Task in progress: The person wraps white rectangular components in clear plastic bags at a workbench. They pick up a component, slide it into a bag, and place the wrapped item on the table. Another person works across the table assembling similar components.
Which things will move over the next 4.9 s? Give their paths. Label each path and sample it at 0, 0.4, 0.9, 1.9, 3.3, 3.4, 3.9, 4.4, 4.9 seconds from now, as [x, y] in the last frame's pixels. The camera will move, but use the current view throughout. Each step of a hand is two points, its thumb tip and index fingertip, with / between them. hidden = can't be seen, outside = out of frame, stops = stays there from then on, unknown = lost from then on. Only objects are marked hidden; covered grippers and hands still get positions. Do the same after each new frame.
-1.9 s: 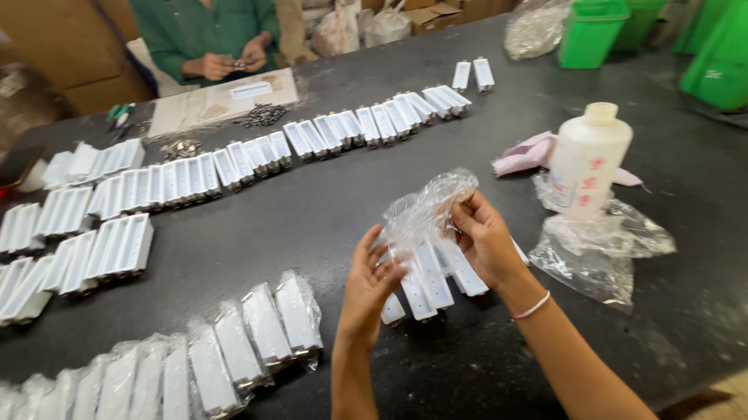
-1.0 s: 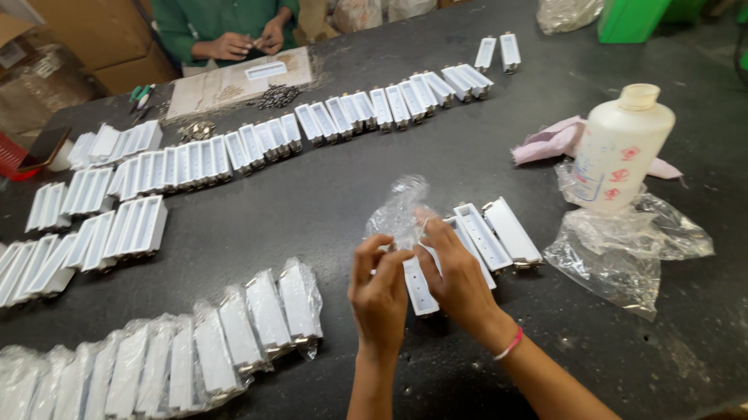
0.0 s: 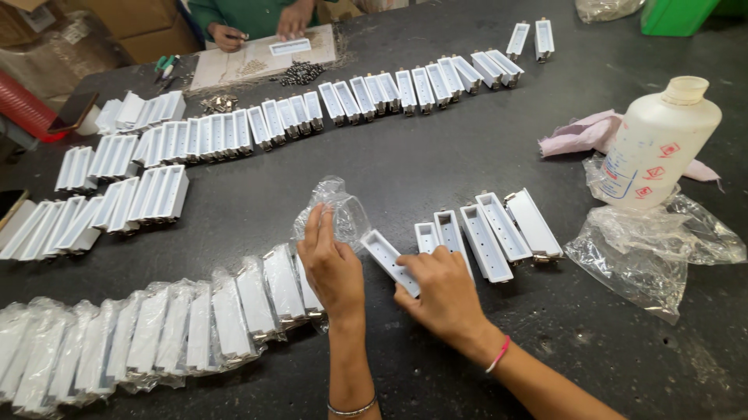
white rectangular component: [392, 264] [410, 241] [410, 224] [392, 211] [345, 236] [352, 236] [376, 234] [388, 239] [421, 243]
clear plastic bag: [332, 212] [336, 213] [391, 204] [385, 207] [352, 225] [360, 223] [380, 220] [389, 224] [418, 239]
left hand: [335, 244]/[328, 210] [338, 238]/[331, 208] [398, 245]/[408, 206] [375, 226]/[375, 211] [350, 230]/[344, 221] [359, 234]/[354, 220] [381, 240]/[362, 213] [354, 228]/[336, 214] [291, 228]/[324, 223]
right hand: [396, 289]/[400, 260] [433, 241]/[431, 238] [439, 232]/[424, 231] [412, 253]/[401, 229] [392, 279]/[412, 225] [394, 282]/[416, 220] [414, 260]/[413, 225] [427, 250]/[420, 233] [460, 242]/[450, 230]

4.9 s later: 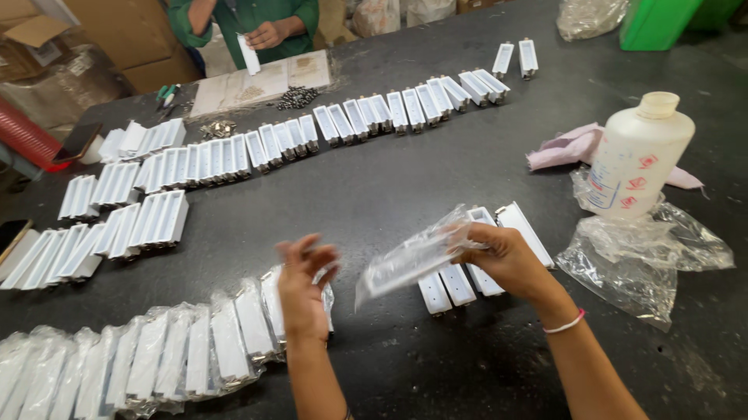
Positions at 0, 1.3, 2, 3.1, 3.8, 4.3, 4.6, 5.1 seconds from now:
white rectangular component: [415, 259] [407, 293] [410, 289] [417, 295] [419, 307] [419, 299] [420, 296] [430, 291]
clear plastic bag: [415, 254] [411, 293] [415, 288] [421, 298] [422, 308] [419, 300] [420, 296] [430, 291]
left hand: [289, 249]/[322, 242] [425, 264]/[417, 243] [419, 264]/[407, 245] [421, 262]/[421, 254] [430, 293]/[416, 271] [437, 277]/[419, 259] [437, 273]/[420, 258] [441, 268]/[431, 246]
right hand: [456, 257]/[446, 244] [438, 252]/[443, 247] [450, 241]/[433, 236] [436, 273]/[441, 252] [439, 284]/[421, 256] [429, 276]/[421, 249] [435, 272]/[422, 248] [452, 248]/[446, 231]

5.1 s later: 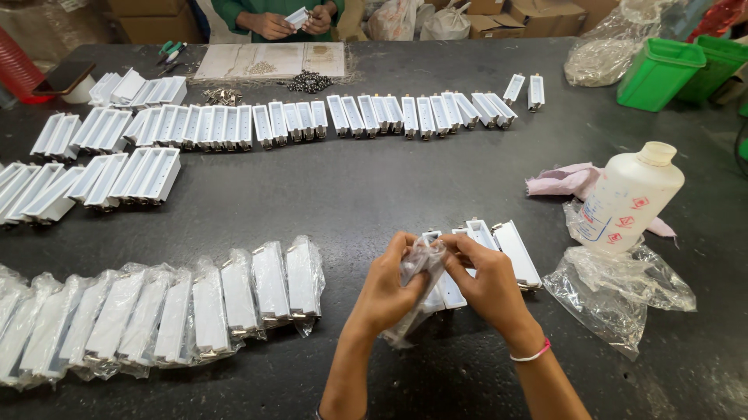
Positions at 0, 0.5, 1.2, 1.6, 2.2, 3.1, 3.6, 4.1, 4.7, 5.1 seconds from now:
white rectangular component: [414, 294] [405, 304] [406, 302] [379, 274] [385, 269] [395, 260] [354, 269] [354, 270] [407, 265] [409, 259]
clear plastic bag: [414, 294] [405, 301] [404, 298] [375, 272] [382, 266] [393, 258] [351, 266] [352, 268] [405, 264] [406, 258]
left hand: [428, 273]/[422, 251] [416, 261]/[407, 254] [400, 247]/[400, 246] [368, 250]/[373, 235] [352, 244]/[357, 242] [363, 250]/[358, 229] unknown
right hand: [443, 256]/[439, 239] [429, 259]/[428, 243] [422, 260]/[421, 234] [378, 296]/[382, 262] [384, 291]/[400, 256] [397, 285]/[412, 250] [379, 295]/[366, 272] [377, 303]/[371, 268] [411, 291]/[410, 262] [408, 284]/[410, 265]

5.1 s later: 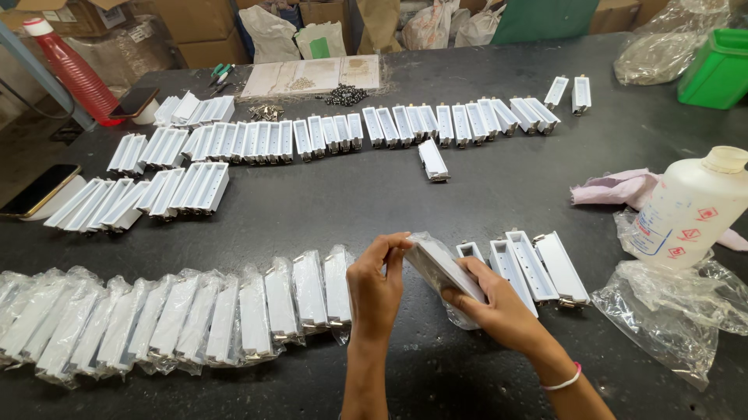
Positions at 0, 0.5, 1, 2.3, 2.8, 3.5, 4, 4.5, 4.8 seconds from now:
white rectangular component: [444, 270] [455, 251] [452, 254] [361, 285] stops
clear plastic bag: [442, 268] [453, 248] [448, 252] [361, 284] stops
clear plastic bag: [666, 291] [666, 291] [666, 291] [666, 291] [666, 291] [655, 286] [653, 243] [481, 246] [454, 255]
left hand: [404, 247]/[408, 240] [436, 247]/[429, 221] [442, 241]/[414, 223] [420, 250]/[406, 233] [434, 275]/[409, 244] [411, 257]/[399, 239] [416, 252]/[407, 238] [452, 265]/[460, 242] [434, 256]/[435, 244]
right hand: [444, 295]/[445, 275] [456, 275]/[453, 259] [462, 275]/[468, 249] [533, 231]/[535, 219] [564, 231]/[565, 222] [626, 289]/[640, 284] [727, 247]/[709, 238] [534, 228]/[526, 230] [512, 213]/[514, 202]

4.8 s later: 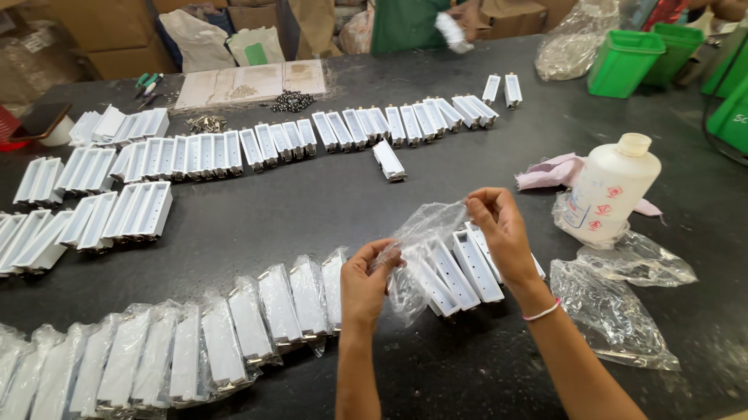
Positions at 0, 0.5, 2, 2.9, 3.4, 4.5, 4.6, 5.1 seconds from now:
white rectangular component: [430, 283] [430, 283] [430, 283] [418, 278] [440, 235] [413, 225] [414, 222] [396, 234]
clear plastic bag: [421, 251] [409, 263] [383, 260] [351, 226] [330, 221] [408, 222] [410, 217] [392, 236]
left hand: [400, 254]/[399, 242] [369, 256]/[370, 246] [330, 244]/[315, 242] [348, 256]/[344, 250] [350, 251]/[354, 220] [445, 290]/[461, 254] [411, 258]/[403, 233] [354, 250]/[371, 236]
right hand: [467, 204]/[467, 194] [467, 238]/[447, 242] [418, 284]/[414, 221] [410, 303]/[430, 296] [450, 243]/[446, 248] [428, 252]/[404, 253] [423, 253]/[409, 240] [410, 264]/[400, 242]

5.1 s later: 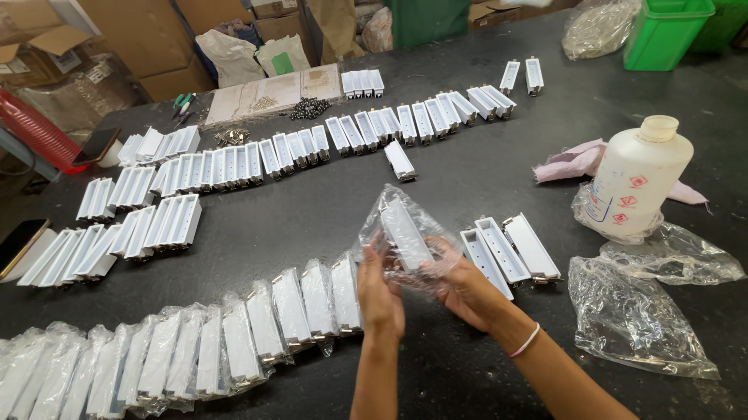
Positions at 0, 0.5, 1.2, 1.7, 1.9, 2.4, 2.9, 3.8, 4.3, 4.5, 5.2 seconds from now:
white rectangular component: [406, 234] [375, 254] [388, 257] [433, 260] [437, 270] [436, 305] [439, 319] [425, 315] [425, 324] [423, 321] [421, 314]
clear plastic bag: [403, 237] [385, 240] [390, 233] [419, 239] [420, 252] [414, 311] [428, 331] [419, 307] [429, 310] [424, 308] [414, 312]
left hand: [369, 251]/[388, 236] [379, 249]/[374, 242] [369, 255]/[371, 241] [368, 274]/[380, 232] [425, 280]/[407, 244] [375, 255]/[375, 254] [419, 280]/[412, 273] [435, 278]/[435, 252] [465, 299]/[461, 282] [453, 289]/[454, 279] [427, 285]/[429, 258]
right hand: [425, 264]/[418, 241] [433, 261]/[427, 241] [417, 267]/[418, 252] [458, 234]/[446, 224] [451, 240]/[437, 228] [440, 281]/[424, 264] [439, 296]/[429, 280] [440, 280]/[427, 259] [456, 266]/[449, 261] [463, 242]/[455, 238] [439, 263]/[431, 262]

